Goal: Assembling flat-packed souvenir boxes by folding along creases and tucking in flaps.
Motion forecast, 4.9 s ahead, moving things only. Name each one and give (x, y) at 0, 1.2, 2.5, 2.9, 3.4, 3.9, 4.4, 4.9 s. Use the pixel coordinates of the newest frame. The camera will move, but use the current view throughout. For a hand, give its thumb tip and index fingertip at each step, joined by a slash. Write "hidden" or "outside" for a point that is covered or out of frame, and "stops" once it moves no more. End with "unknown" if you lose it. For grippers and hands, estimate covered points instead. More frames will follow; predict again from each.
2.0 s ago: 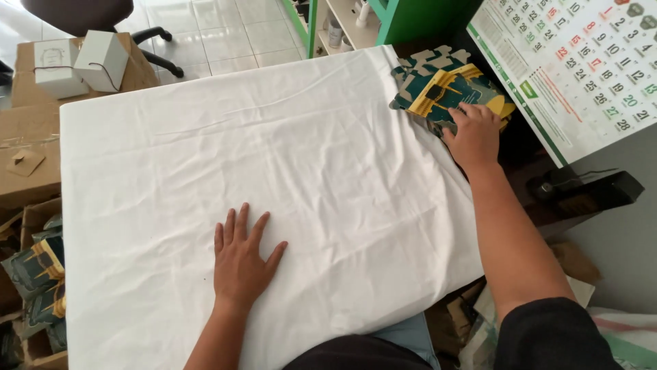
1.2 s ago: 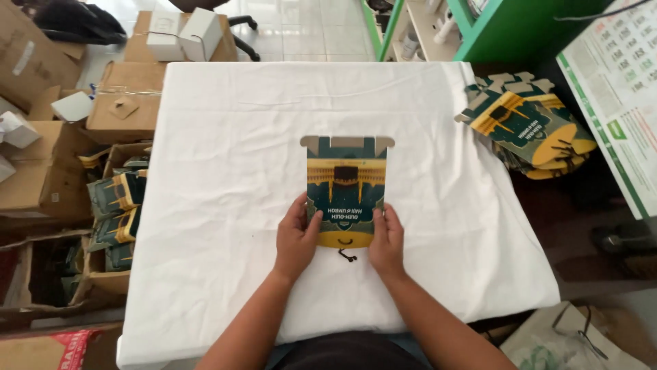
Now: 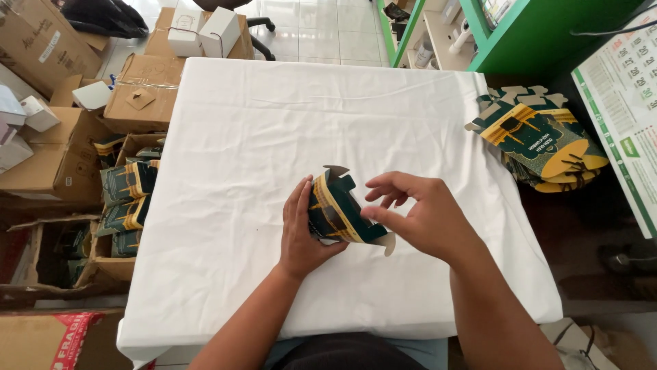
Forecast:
green and yellow souvenir box: (342, 211) (349, 205) (351, 223) (350, 221) (352, 224) (357, 227) (358, 227) (364, 229)
left hand: (353, 238)/(308, 181) (373, 220)/(313, 190) (334, 233)/(337, 224) (336, 235)/(341, 224) (353, 230)/(338, 224) (363, 238)/(349, 232) (377, 234)/(356, 235) (367, 243)/(359, 239)
right hand: (367, 213)/(366, 187) (366, 209)/(373, 205) (370, 235)/(368, 229) (372, 235)/(370, 231) (390, 248)/(383, 222) (382, 250)/(381, 240) (366, 255)/(368, 226) (383, 249)/(385, 240)

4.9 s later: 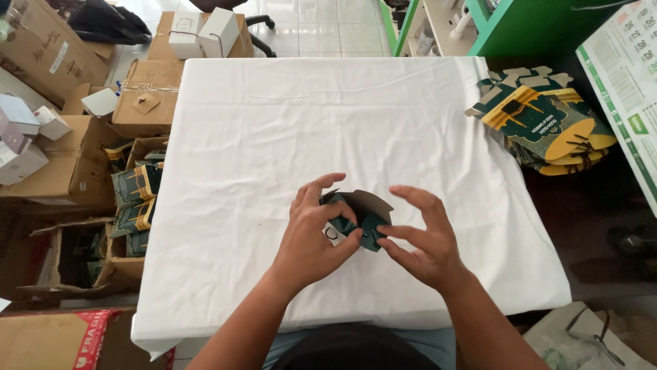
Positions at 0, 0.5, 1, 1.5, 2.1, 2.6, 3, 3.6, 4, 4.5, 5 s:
left hand: (362, 232)/(354, 229) (363, 242)/(362, 235) (371, 242)/(366, 232) (361, 239)/(356, 236) (359, 236)/(355, 235) (362, 232)/(359, 196) (359, 236)/(358, 204) (353, 238)/(349, 207) (347, 246)/(347, 218) (343, 249)/(343, 219) (341, 253)/(342, 225)
right hand: (377, 238)/(379, 229) (378, 234)/(379, 228) (378, 227)/(371, 232) (373, 244)/(375, 207) (368, 250)/(366, 232) (380, 237)/(377, 218) (357, 223)/(359, 218) (365, 227)/(365, 227) (361, 231)/(361, 233) (351, 237)/(359, 238) (351, 238)/(353, 236)

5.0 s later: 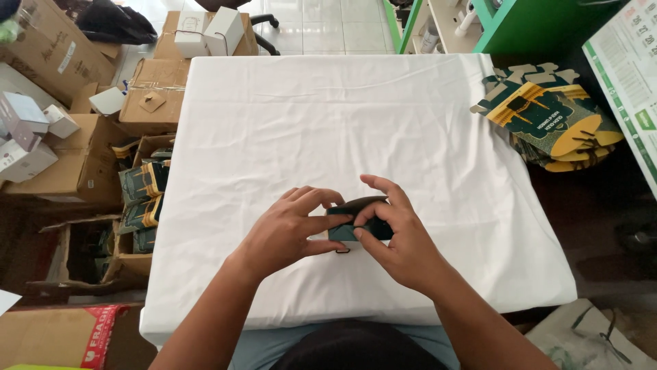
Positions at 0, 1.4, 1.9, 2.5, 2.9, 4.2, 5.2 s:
green and yellow souvenir box: (358, 220) (357, 212) (348, 228) (362, 221) (360, 231) (360, 234) (357, 225)
left hand: (346, 248)/(348, 220) (343, 232)/(341, 208) (313, 226)/(332, 211) (385, 311)/(361, 207) (367, 283)/(360, 234) (378, 273)/(349, 229) (386, 268)/(358, 230)
right hand: (357, 233)/(359, 231) (348, 237)/(355, 193) (366, 250)/(399, 184) (360, 277)/(367, 235) (381, 240)/(403, 211) (376, 221)/(370, 217) (373, 218)/(373, 210)

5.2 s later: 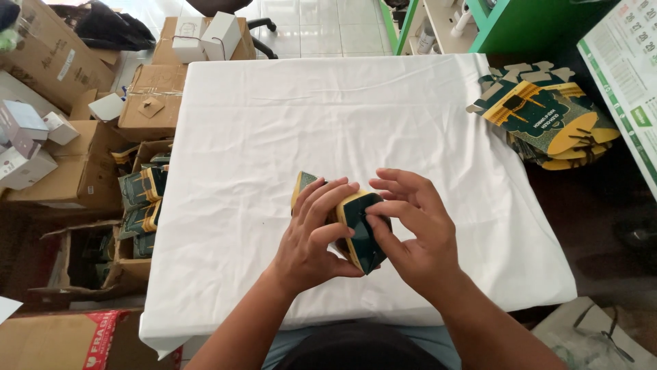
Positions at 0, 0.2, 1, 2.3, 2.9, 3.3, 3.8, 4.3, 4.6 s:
green and yellow souvenir box: (352, 226) (351, 226) (366, 195) (356, 186) (342, 204) (335, 205) (337, 205) stops
left hand: (382, 268)/(353, 231) (380, 267)/(350, 231) (356, 207)/(357, 176) (323, 207)/(279, 166) (346, 228)/(324, 203) (347, 229)/(326, 201) (346, 229)/(327, 196) (347, 227)/(297, 183) (336, 216)/(325, 189)
right hand: (368, 219)/(367, 211) (368, 219)/(370, 208) (379, 223)/(385, 163) (368, 188)/(375, 149) (380, 191)/(376, 187) (340, 196)/(343, 195) (355, 213)/(352, 186) (360, 200)/(362, 194) (352, 213)/(349, 198)

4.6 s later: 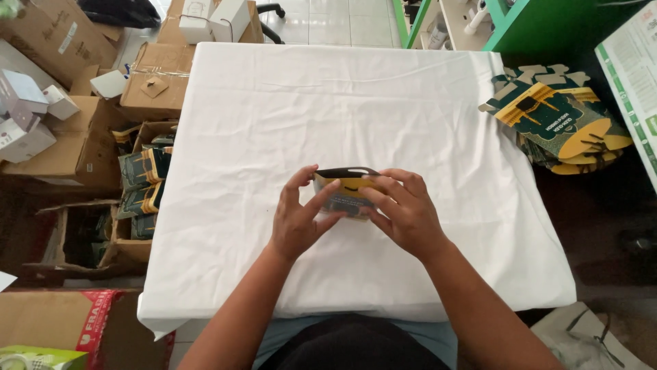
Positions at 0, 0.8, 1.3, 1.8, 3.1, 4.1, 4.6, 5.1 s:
green and yellow souvenir box: (347, 192) (352, 194) (355, 190) (353, 201) (347, 210) (379, 226) (397, 227) (390, 162)
left hand: (345, 208)/(337, 181) (337, 206)/(341, 194) (343, 203)/(341, 187) (345, 209)/(343, 192) (341, 213)/(351, 216) (332, 159)/(339, 152) (330, 139)/(351, 159) (333, 160)/(298, 129)
right hand: (361, 206)/(360, 191) (372, 205)/(366, 194) (378, 200)/(375, 185) (378, 203)/(368, 195) (357, 205)/(362, 209) (427, 170)/(405, 167) (449, 147)/(432, 163) (391, 206)/(425, 169)

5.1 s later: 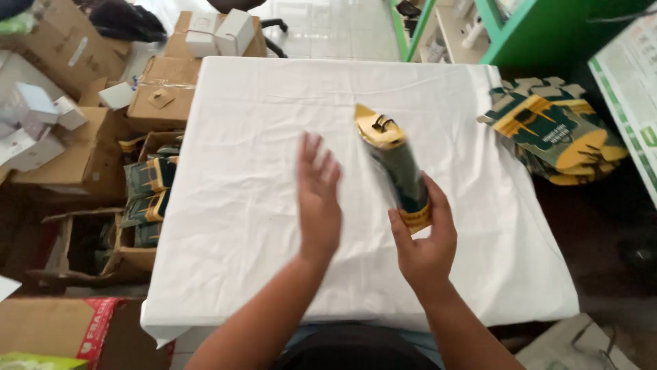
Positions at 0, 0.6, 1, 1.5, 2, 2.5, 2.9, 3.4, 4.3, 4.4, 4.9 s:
green and yellow souvenir box: (393, 170) (86, 172) (129, 212) (148, 205) stops
green and yellow souvenir box: (547, 128) (547, 128) (547, 128) (547, 128) (567, 116) (408, 153) (363, 172) (357, 186) (359, 184) (359, 187) (361, 190)
left hand: (337, 168)/(303, 137) (88, 186)/(85, 201) (137, 204)/(136, 217) (356, 202)/(347, 175) (349, 200)/(338, 180) (348, 202)/(333, 161) (375, 233)/(319, 156) (366, 254)/(337, 162) (346, 204)/(333, 169) (347, 206)/(320, 171) (361, 211)/(364, 191)
right hand: (393, 212)/(427, 176) (346, 280)/(344, 245) (349, 279)/(348, 246) (376, 255)/(376, 228) (550, 135)/(552, 129) (433, 191)/(425, 190) (375, 224)/(367, 212) (380, 219)/(368, 197) (379, 192)/(376, 191) (381, 188)/(377, 186) (377, 201)/(381, 190)

